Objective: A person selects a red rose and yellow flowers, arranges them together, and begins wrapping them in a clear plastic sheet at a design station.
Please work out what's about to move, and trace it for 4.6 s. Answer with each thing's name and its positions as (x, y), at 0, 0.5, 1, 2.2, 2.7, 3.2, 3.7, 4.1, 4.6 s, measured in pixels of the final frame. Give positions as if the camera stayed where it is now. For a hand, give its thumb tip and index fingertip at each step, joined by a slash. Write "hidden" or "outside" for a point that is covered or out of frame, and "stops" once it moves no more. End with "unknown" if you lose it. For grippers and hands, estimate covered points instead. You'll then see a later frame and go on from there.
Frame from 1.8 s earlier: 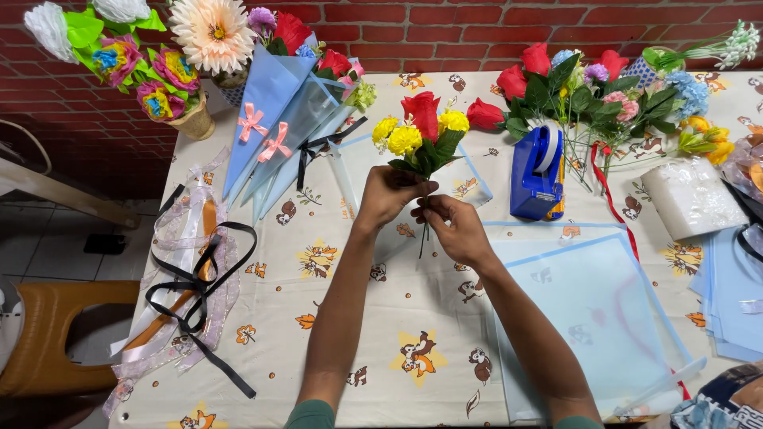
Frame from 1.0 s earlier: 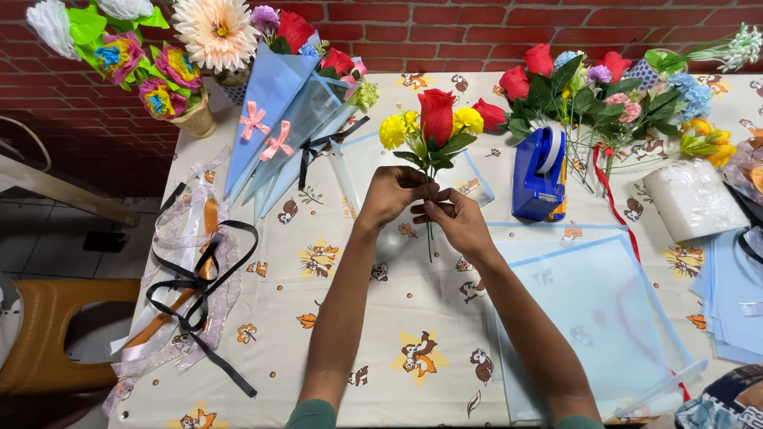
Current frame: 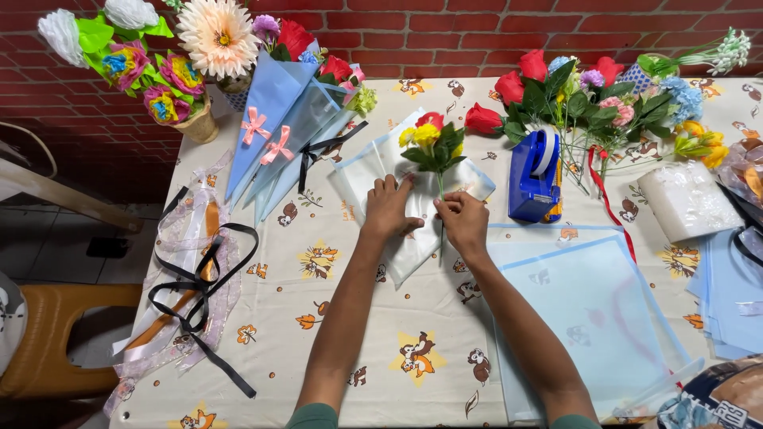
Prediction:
red rose and yellow flower bunch: (433, 144) (425, 157) (412, 135) (414, 142) (414, 127) (413, 134) stops
left hand: (424, 223)/(411, 189) (422, 220)/(419, 197) (430, 237)/(418, 205) (415, 222)/(415, 210) (413, 221)/(414, 204) (414, 217)/(414, 202) (418, 230)/(416, 201) (430, 244)/(409, 205) (448, 258)/(409, 204)
right hand: (436, 204)/(444, 201) (423, 212)/(433, 201) (409, 187)/(420, 176) (415, 193)/(423, 186) (415, 181)/(419, 175) (414, 184)/(414, 182) (415, 189)/(414, 184) stops

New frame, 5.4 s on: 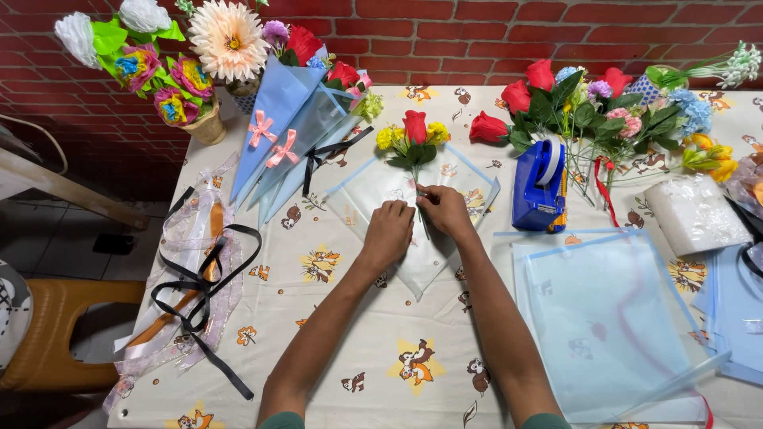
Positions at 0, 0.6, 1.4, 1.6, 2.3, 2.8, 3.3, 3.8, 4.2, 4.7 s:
left hand: (412, 223)/(413, 210) (410, 201)/(410, 185) (419, 208)/(422, 185) (422, 213)/(423, 184) (423, 218)/(420, 183) (423, 222)/(420, 183) stops
right hand: (420, 197)/(421, 188) (420, 201)/(418, 189) (421, 213)/(421, 200) (422, 220)/(424, 199) (419, 223)/(421, 192) (420, 227)/(422, 194) (421, 235)/(422, 196) stops

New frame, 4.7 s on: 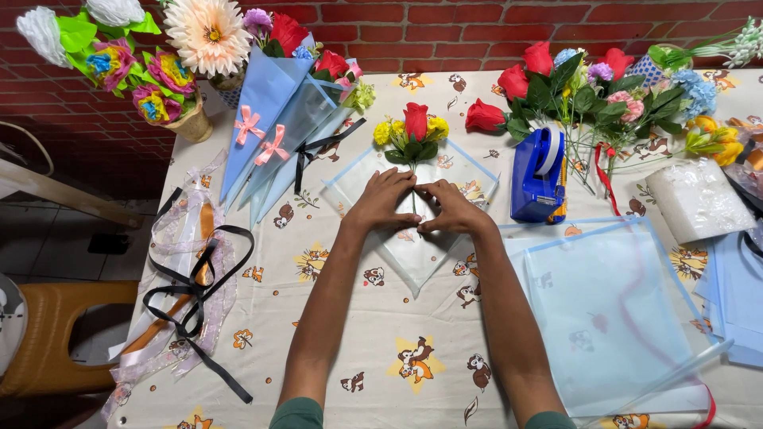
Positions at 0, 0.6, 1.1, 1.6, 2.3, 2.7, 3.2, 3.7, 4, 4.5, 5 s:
piece of clear tape: hidden hidden hidden hidden hidden (548, 202) (561, 226) (439, 211) hidden hidden hidden
right hand: (419, 230)/(418, 189) (416, 231)/(418, 190) (420, 221)/(421, 190) (485, 141)/(483, 146) (552, 190)/(548, 196) (554, 198)/(550, 206) (549, 220)/(552, 224) (441, 211)/(438, 207) (419, 201)/(418, 184) (414, 202)/(416, 180) (416, 203)/(414, 179)

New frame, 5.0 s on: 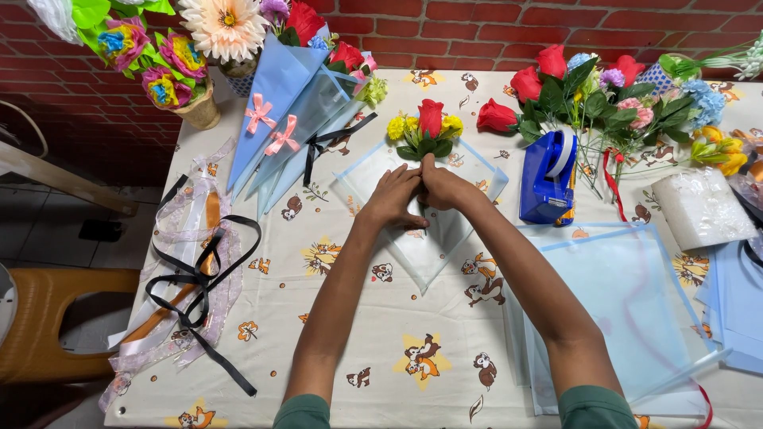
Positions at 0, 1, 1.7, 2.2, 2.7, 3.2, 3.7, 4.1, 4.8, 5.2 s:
left hand: (430, 227)/(424, 187) (431, 229)/(427, 180) (431, 225)/(428, 177) (424, 198)/(426, 182) (423, 197)/(425, 182) (421, 193)/(424, 180) (422, 197)/(424, 181) (422, 198)/(423, 180) (417, 198)/(425, 178) (418, 205)/(427, 174)
right hand: (426, 200)/(426, 175) (439, 195)/(439, 165) (427, 199)/(444, 182) stops

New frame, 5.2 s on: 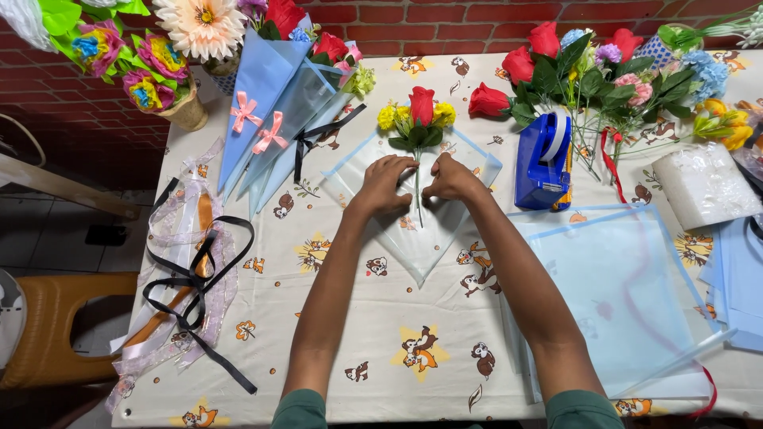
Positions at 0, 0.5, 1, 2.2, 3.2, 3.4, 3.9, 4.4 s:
clear plastic sheet with blue border: (414, 186) (414, 186) (414, 186) (409, 171) stops
left hand: (410, 198)/(417, 166) (402, 169)/(409, 157) (432, 236)/(430, 230) (418, 263)/(409, 265) (419, 264)/(407, 274) (420, 265)/(407, 274) (419, 269)/(426, 257) (428, 268)/(409, 269)
right hand: (421, 197)/(436, 175) (460, 153)/(456, 158) (494, 174)/(483, 155) (482, 153)/(485, 148) (480, 153)/(484, 143) (480, 153)/(484, 142) (479, 152)/(488, 139) (483, 153)/(489, 138)

